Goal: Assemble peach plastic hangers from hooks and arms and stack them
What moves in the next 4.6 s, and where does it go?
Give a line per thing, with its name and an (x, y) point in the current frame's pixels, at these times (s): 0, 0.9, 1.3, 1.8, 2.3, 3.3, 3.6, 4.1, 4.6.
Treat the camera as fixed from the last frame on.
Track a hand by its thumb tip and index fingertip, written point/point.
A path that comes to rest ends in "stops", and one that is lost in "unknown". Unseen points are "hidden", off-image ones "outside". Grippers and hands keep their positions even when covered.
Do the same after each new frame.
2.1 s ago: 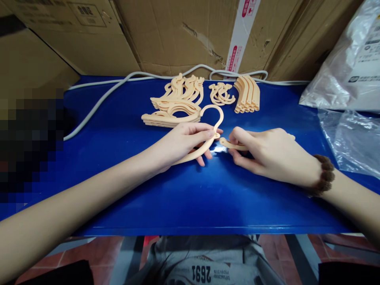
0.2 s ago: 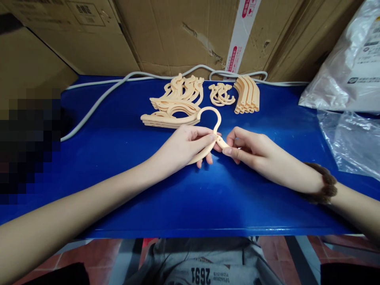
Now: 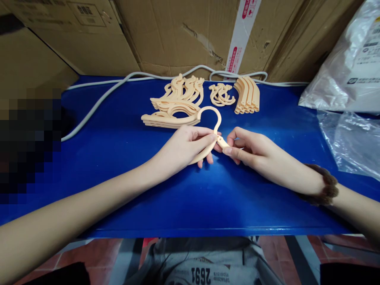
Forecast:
peach plastic hanger body with hook: (211, 144) (215, 150) (215, 148) (216, 147) (217, 147) (234, 152) (237, 154) (239, 151) (239, 150)
peach curved hanger arm: (235, 152) (243, 151) (242, 145) (241, 133) (238, 123) (231, 120) (231, 121) (233, 122) (235, 128)
left hand: (222, 137)/(226, 147) (217, 156)/(212, 159) (219, 152)/(213, 154) (218, 150)/(214, 149) (218, 151)/(217, 148) (223, 163)/(225, 152) (223, 163)/(224, 152) (220, 150)/(219, 144) (219, 147)/(218, 145)
right hand: (221, 148)/(230, 152) (225, 156)/(233, 153) (227, 150)/(238, 145) (230, 147)/(238, 134) (229, 146)/(233, 135) (239, 135)/(236, 137) (242, 137)/(237, 138) (249, 132)/(245, 134) (256, 133)/(246, 133)

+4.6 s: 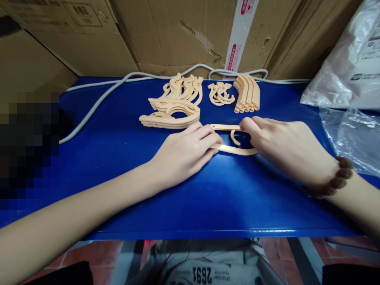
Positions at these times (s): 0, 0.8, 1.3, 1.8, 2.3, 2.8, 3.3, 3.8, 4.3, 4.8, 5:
peach plastic hanger body with hook: (239, 150) (239, 150) (231, 141) (232, 141) (232, 142) (233, 141) (238, 137) (242, 132) (241, 129) (243, 126) (242, 126)
peach curved hanger arm: (235, 127) (236, 128) (235, 128) (236, 129) (238, 128) (239, 128) (243, 126) (247, 122) (245, 120) (250, 112) (249, 111)
peach hanger end extension: hidden hidden hidden (172, 88) (172, 88) (171, 86) (181, 102) (199, 132) (204, 139) (207, 142) (208, 142)
left hand: (218, 147)/(218, 145) (219, 147)/(223, 140) (184, 61)/(174, 59) (183, 79)/(172, 78) (186, 71)/(174, 69) (176, 83)/(175, 77) outside/(190, 28) (217, 124)/(211, 138) (209, 137)/(196, 149) (207, 139)/(199, 153) (208, 139)/(199, 154)
right hand: (256, 133)/(247, 133) (255, 133)/(248, 135) (231, 152)/(232, 150) (229, 153)/(231, 151) (228, 152)/(230, 149) (228, 152)/(233, 154) (226, 156)/(229, 150) (230, 152)/(228, 147) (229, 150)/(221, 141) (228, 152)/(226, 142) (226, 152)/(227, 144)

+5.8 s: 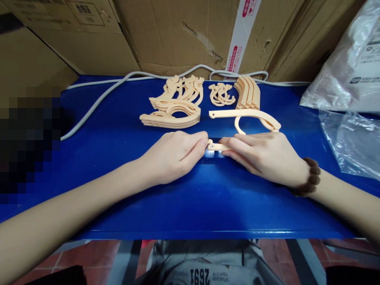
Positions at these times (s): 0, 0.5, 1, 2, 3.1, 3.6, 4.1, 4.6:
peach plastic hanger body with hook: (240, 127) (238, 128) (237, 129) (238, 128) (237, 128) (234, 133) (234, 134) (235, 130)
peach curved hanger arm: (246, 112) (243, 115) (243, 117) (245, 113) (243, 116) (239, 121) (238, 123) (241, 119)
peach hanger end extension: (208, 143) (209, 145) (206, 149) (204, 148) (205, 150) (204, 154) stops
left hand: (208, 141)/(199, 155) (208, 144)/(197, 157) (214, 154)/(198, 152) (213, 149)/(196, 158) (213, 156)/(198, 151) (213, 153)/(195, 151) (212, 156)/(195, 152) (210, 152)/(196, 151)
right hand: (225, 153)/(226, 147) (225, 155)/(226, 150) (225, 154)/(225, 149) (225, 155)/(224, 148) (225, 156)/(222, 148) (225, 157)/(218, 150) (225, 156)/(218, 152) (224, 157)/(221, 150)

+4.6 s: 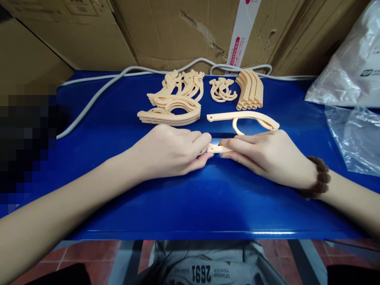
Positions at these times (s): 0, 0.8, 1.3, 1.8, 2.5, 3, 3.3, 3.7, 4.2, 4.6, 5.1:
peach plastic hanger body with hook: (237, 127) (237, 128) (236, 136) (240, 135) (239, 147) (237, 146) (240, 145) stops
peach curved hanger arm: (244, 115) (241, 112) (240, 122) (239, 114) (232, 120) (234, 118) (236, 114) (244, 105) (246, 103) (244, 104) (239, 110)
peach hanger end extension: (203, 151) (205, 154) hidden hidden (183, 148) (218, 139) (221, 140) (221, 140) (221, 144) (222, 146) (218, 149)
left hand: (211, 150)/(196, 150) (211, 154)/(197, 155) (209, 151)/(201, 151) (208, 145)/(203, 144) (202, 167)/(209, 168) (205, 147)/(211, 153) (203, 147)/(207, 153) (198, 144)/(205, 151) (212, 161)/(203, 157) (212, 160)/(209, 152) (208, 155)/(212, 152)
right hand: (225, 155)/(222, 148) (227, 155)/(221, 148) (225, 155)/(227, 150) (249, 119)/(247, 125) (237, 129)/(232, 133) (237, 130)/(235, 130) (240, 128)/(238, 128) (244, 122)/(247, 123) (245, 122)/(247, 121) (246, 122)/(246, 121) (246, 124)/(242, 124)

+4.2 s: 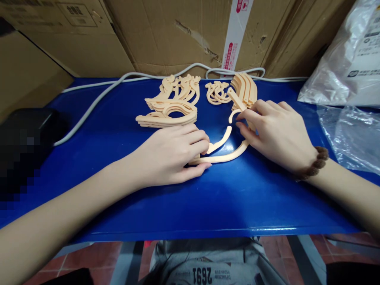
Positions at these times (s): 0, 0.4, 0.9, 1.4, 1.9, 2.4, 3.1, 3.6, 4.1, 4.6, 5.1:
peach plastic hanger body with hook: (239, 142) (239, 143) (237, 144) (226, 151) (214, 162) (203, 173) (197, 155) (196, 155) (197, 155) (198, 154) (198, 152)
peach curved hanger arm: (240, 105) (238, 106) (233, 112) (228, 129) (227, 157) (210, 184) (203, 170) (204, 172) (205, 171) (206, 172) (207, 169)
peach hanger end extension: (217, 145) (217, 147) (214, 150) (212, 147) (210, 145) (211, 155) (209, 142) (209, 141) hidden hidden hidden
peach hanger end extension: hidden hidden hidden hidden hidden hidden (195, 89) (195, 89) (194, 89) (196, 89) (220, 76)
left hand: (208, 161)/(200, 157) (208, 161)/(206, 153) (204, 155)/(208, 152) (199, 144)/(206, 146) (208, 148)/(204, 143) (207, 160)/(209, 155) (202, 144)/(199, 142) (199, 142)/(197, 143) (221, 175)/(221, 165) (221, 176)/(220, 166) (221, 173)/(221, 165)
right hand: (239, 123)/(242, 122) (241, 123)/(240, 122) (240, 125)/(237, 125) (233, 143)/(233, 145) (221, 160)/(228, 161) (215, 183)/(220, 181) (217, 170)/(229, 169) (219, 126)/(224, 125) (191, 84)/(200, 81) (192, 83)/(196, 81) (214, 62)/(216, 72)

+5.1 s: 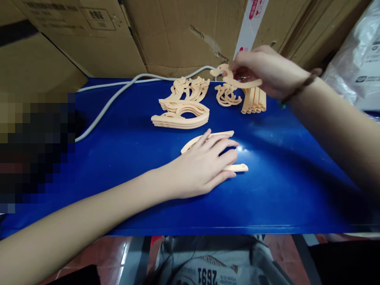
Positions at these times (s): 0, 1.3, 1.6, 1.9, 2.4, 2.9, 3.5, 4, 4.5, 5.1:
peach plastic hanger body with hook: (211, 152) (214, 144) (213, 145) (213, 145) (213, 146) (213, 147) (214, 147) (214, 148) (216, 151) (219, 154)
peach curved hanger arm: (220, 169) (225, 156) (224, 156) (224, 156) (224, 158) (224, 158) (225, 158) (225, 160) (226, 165) (225, 170)
peach hanger end extension: (236, 81) (255, 145) (256, 147) (255, 147) (255, 152) (254, 154) (254, 155) (256, 158) (259, 163) (262, 171)
left hand: (235, 173)/(233, 166) (234, 160)/(227, 159) (234, 159)/(226, 157) (234, 159)/(227, 156) (234, 161)/(229, 158) (234, 163)/(228, 161) (234, 162)/(229, 159) (233, 165)/(229, 163) (233, 169)/(228, 168) (235, 173)/(230, 169)
right hand: (229, 67)/(230, 76) (251, 151)/(251, 160) (247, 155)/(248, 161) (245, 155)/(244, 160) (249, 158)/(243, 154) (248, 158)/(246, 150) (249, 157)/(248, 151) (247, 160)/(251, 156) (247, 165)/(259, 167) (246, 175)/(263, 174)

